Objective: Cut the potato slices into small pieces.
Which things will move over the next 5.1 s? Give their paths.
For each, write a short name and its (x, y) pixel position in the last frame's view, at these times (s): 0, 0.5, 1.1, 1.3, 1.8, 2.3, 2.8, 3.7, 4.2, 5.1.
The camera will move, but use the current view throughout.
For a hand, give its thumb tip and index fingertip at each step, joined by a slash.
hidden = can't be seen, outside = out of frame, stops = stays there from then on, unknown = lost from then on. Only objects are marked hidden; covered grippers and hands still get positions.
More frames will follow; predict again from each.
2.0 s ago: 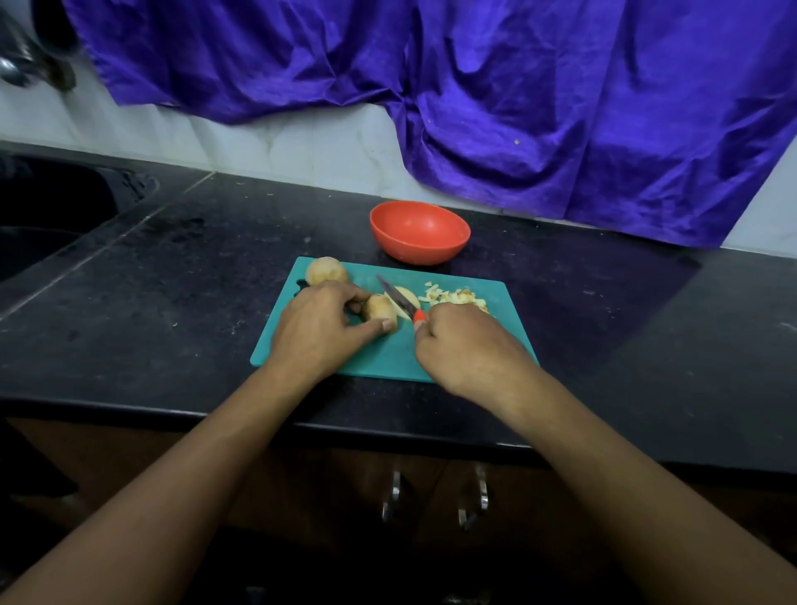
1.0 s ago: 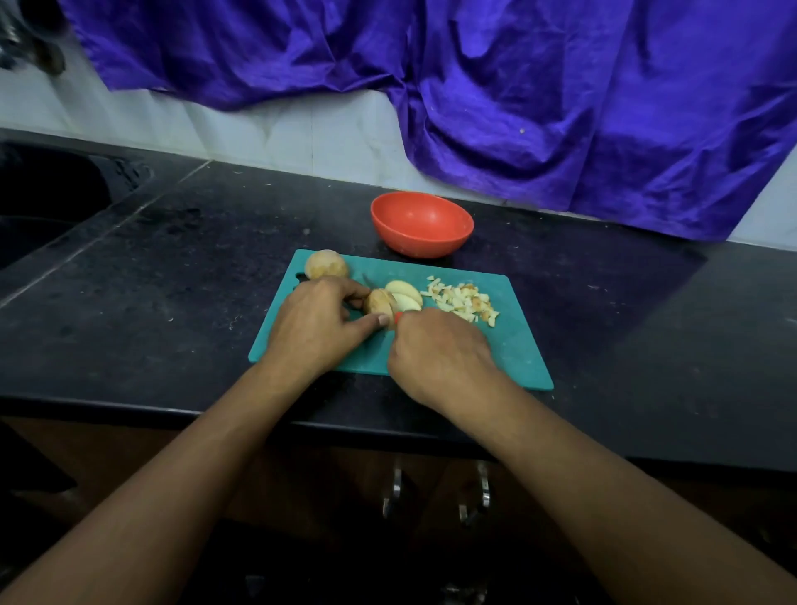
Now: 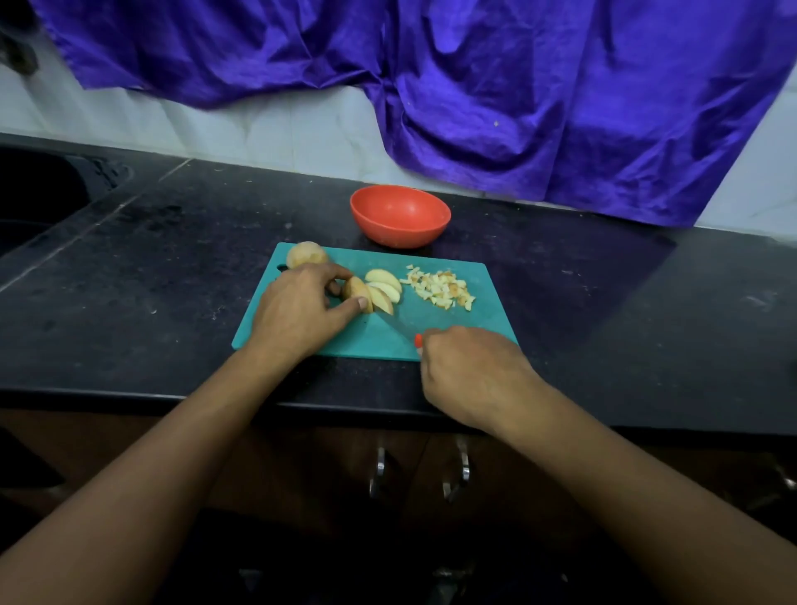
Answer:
orange-handled knife: (406, 332) (404, 297) (369, 290) (364, 283) (363, 294) (377, 309) (391, 324) (374, 292) (368, 291) (361, 286)
left hand: (366, 293)/(351, 268) (365, 295)/(349, 271) (363, 296)/(342, 278) stops
right hand: (419, 354)/(425, 361) (408, 312)/(419, 341) (376, 317)/(388, 318) (373, 313)/(382, 308) (374, 322)/(377, 316) (373, 324)/(372, 320) (401, 349)/(405, 349) (381, 310)/(393, 324) (376, 313)/(387, 314) (376, 309)/(381, 303)

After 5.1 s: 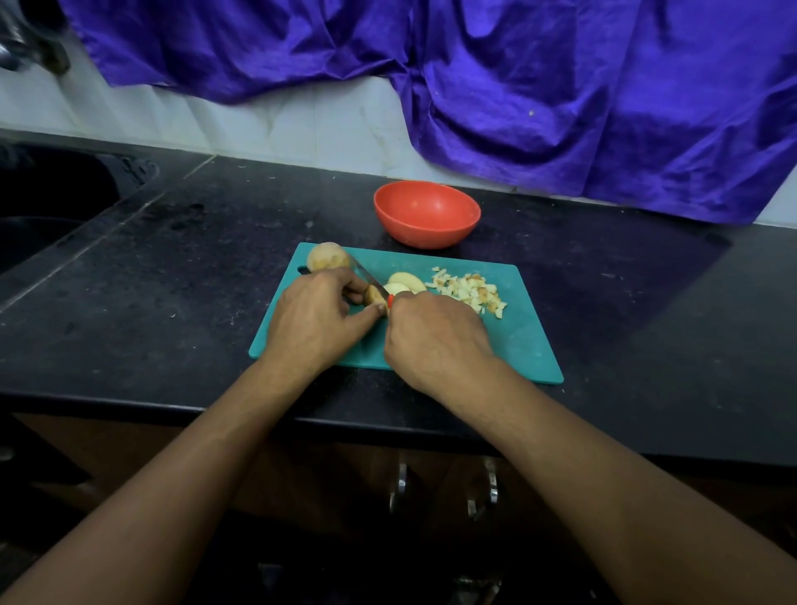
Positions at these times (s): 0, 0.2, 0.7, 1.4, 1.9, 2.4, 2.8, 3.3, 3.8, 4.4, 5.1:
orange-handled knife: (384, 292) (382, 293) (395, 313) (397, 314) (404, 316) (429, 335) (460, 339) (450, 286) (427, 278) (407, 271) (405, 273)
left hand: (380, 301)/(364, 288) (378, 302)/(364, 289) (380, 303)/(365, 289) (377, 298)/(375, 268) (382, 300)/(390, 271) (382, 299)/(388, 271) (381, 299)/(386, 266) (377, 303)/(377, 273) (384, 308)/(378, 286) (385, 312)/(376, 290) (382, 321)/(378, 307)
right hand: (399, 318)/(405, 309) (399, 321)/(401, 311) (407, 336)/(412, 327) (414, 340)/(414, 332) (419, 346)/(419, 342) (445, 361)/(448, 365) (471, 355)/(490, 381) (456, 306)/(460, 317) (422, 307)/(432, 309) (397, 290)/(418, 299) (396, 287)/(416, 297)

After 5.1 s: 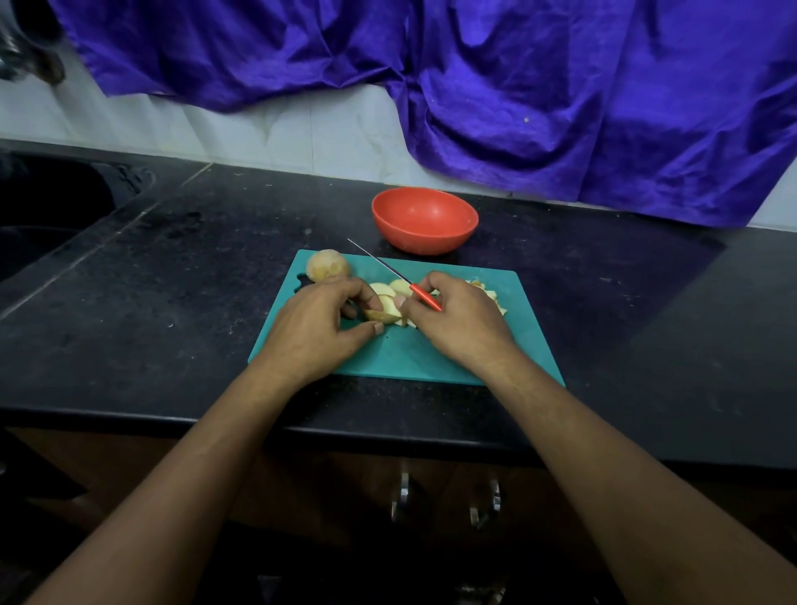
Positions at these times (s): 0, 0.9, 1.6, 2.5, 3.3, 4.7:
orange-handled knife: (405, 279) (454, 257) (466, 249) (464, 253) (464, 251) (442, 331)
potato piece with skin: (382, 317) (380, 315) (391, 286) (397, 287) (381, 282) (402, 340)
bunch of potato slices: (392, 297) (393, 300) (404, 278) (408, 277) (394, 282) (394, 282)
left hand: (382, 328)/(377, 314) (385, 326)/(374, 277) (408, 294)/(397, 258) (395, 283)/(388, 270) (377, 283)/(367, 275) (399, 338)/(397, 326)
right hand: (396, 294)/(416, 303) (439, 288)/(438, 293) (453, 277)/(450, 290) (450, 279)/(450, 294) (451, 278)/(449, 293) (453, 340)/(436, 305)

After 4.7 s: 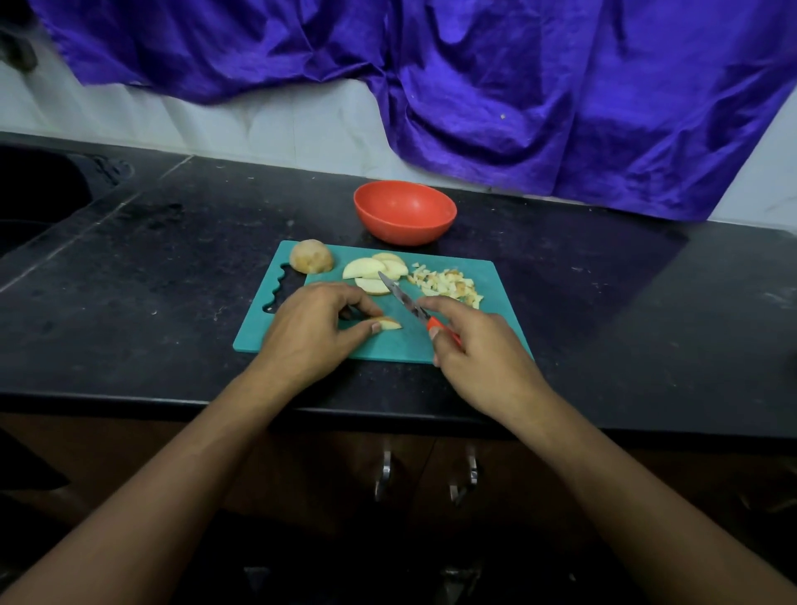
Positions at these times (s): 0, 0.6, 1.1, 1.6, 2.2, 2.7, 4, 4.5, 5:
orange-handled knife: (421, 314) (418, 329) (410, 326) (434, 327) (420, 332) (397, 323) (393, 318) (430, 328) (446, 317)
left hand: (380, 322)/(378, 311) (389, 325)/(377, 319) (391, 326)/(377, 322) (392, 325)/(377, 323) (393, 325)/(376, 320) (390, 324)/(377, 322) (382, 325)/(375, 324) (385, 324)/(374, 323) (364, 318)/(397, 290)
right hand: (431, 323)/(415, 291) (429, 335)/(409, 304) (419, 331)/(396, 302) (449, 337)/(429, 308) (431, 334)/(406, 309) (419, 356)/(400, 309) (403, 338)/(383, 296) (443, 334)/(426, 303) (458, 321)/(441, 293)

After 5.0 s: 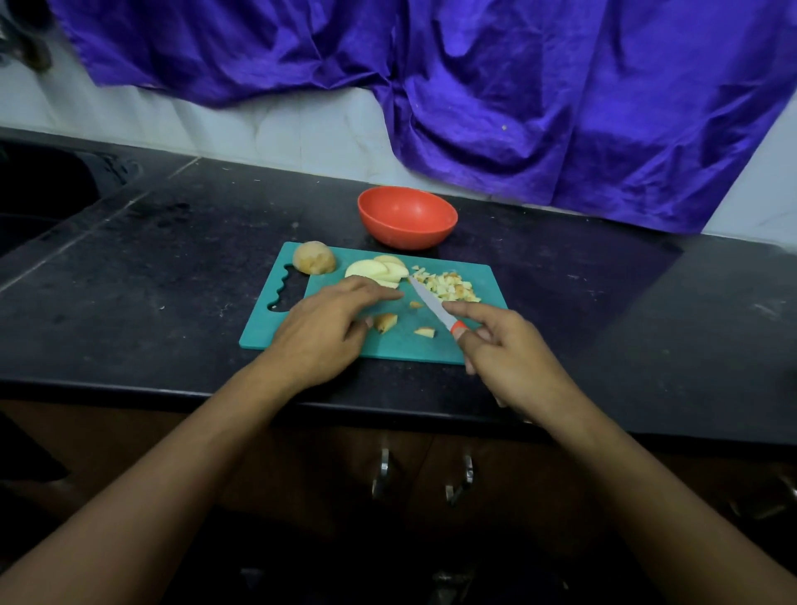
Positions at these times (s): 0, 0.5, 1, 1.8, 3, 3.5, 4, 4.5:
orange-handled knife: (446, 318) (447, 326) (422, 317) (433, 318) (453, 315) (447, 322) stops
left hand: (367, 317)/(399, 291) (381, 315)/(385, 298) (391, 322)/(379, 311) (391, 320)/(375, 315) (391, 320)/(377, 313) (400, 321)/(387, 299) (430, 314)/(424, 314) (431, 313)/(420, 318)
right hand: (458, 322)/(441, 295) (462, 333)/(441, 306) (438, 311)/(415, 295) (444, 325)/(426, 294) (464, 320)/(446, 299) (454, 327)/(434, 300) (453, 335)/(432, 299) (461, 338)/(440, 303)

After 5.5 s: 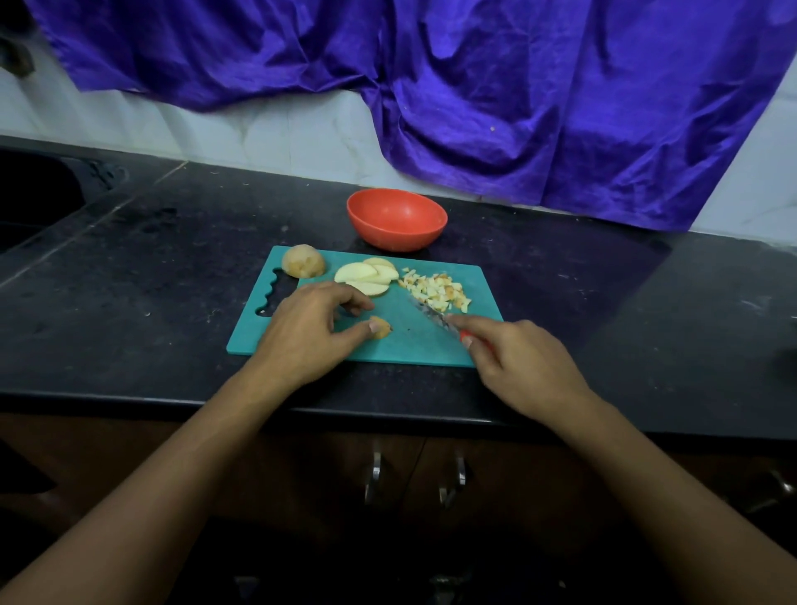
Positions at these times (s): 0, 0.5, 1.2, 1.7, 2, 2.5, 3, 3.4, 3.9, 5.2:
orange-handled knife: (450, 327) (413, 322) (403, 332) (412, 325) (402, 319) (419, 334) (397, 324) (388, 328) (420, 326) (436, 318)
potato piece with skin: (380, 328) (382, 324) (381, 321) (383, 324) (383, 324) (382, 325) (381, 326) (379, 324) (380, 324) (399, 323)
left hand: (382, 320)/(372, 303) (391, 318)/(373, 313) (390, 319)/(371, 317) (390, 320)/(375, 315) (389, 320)/(376, 316) (387, 319)/(376, 313) (386, 322)/(377, 312) (381, 320)/(376, 315) (381, 317)/(373, 312) (393, 327)/(403, 314)
right hand: (462, 334)/(444, 308) (424, 320)/(406, 305) (419, 352)/(400, 311) (421, 323)/(404, 306) (413, 322)/(395, 304) (428, 337)/(413, 312) (406, 324)/(388, 302) (401, 353)/(387, 308) (429, 329)/(416, 305) (445, 329)/(436, 301)

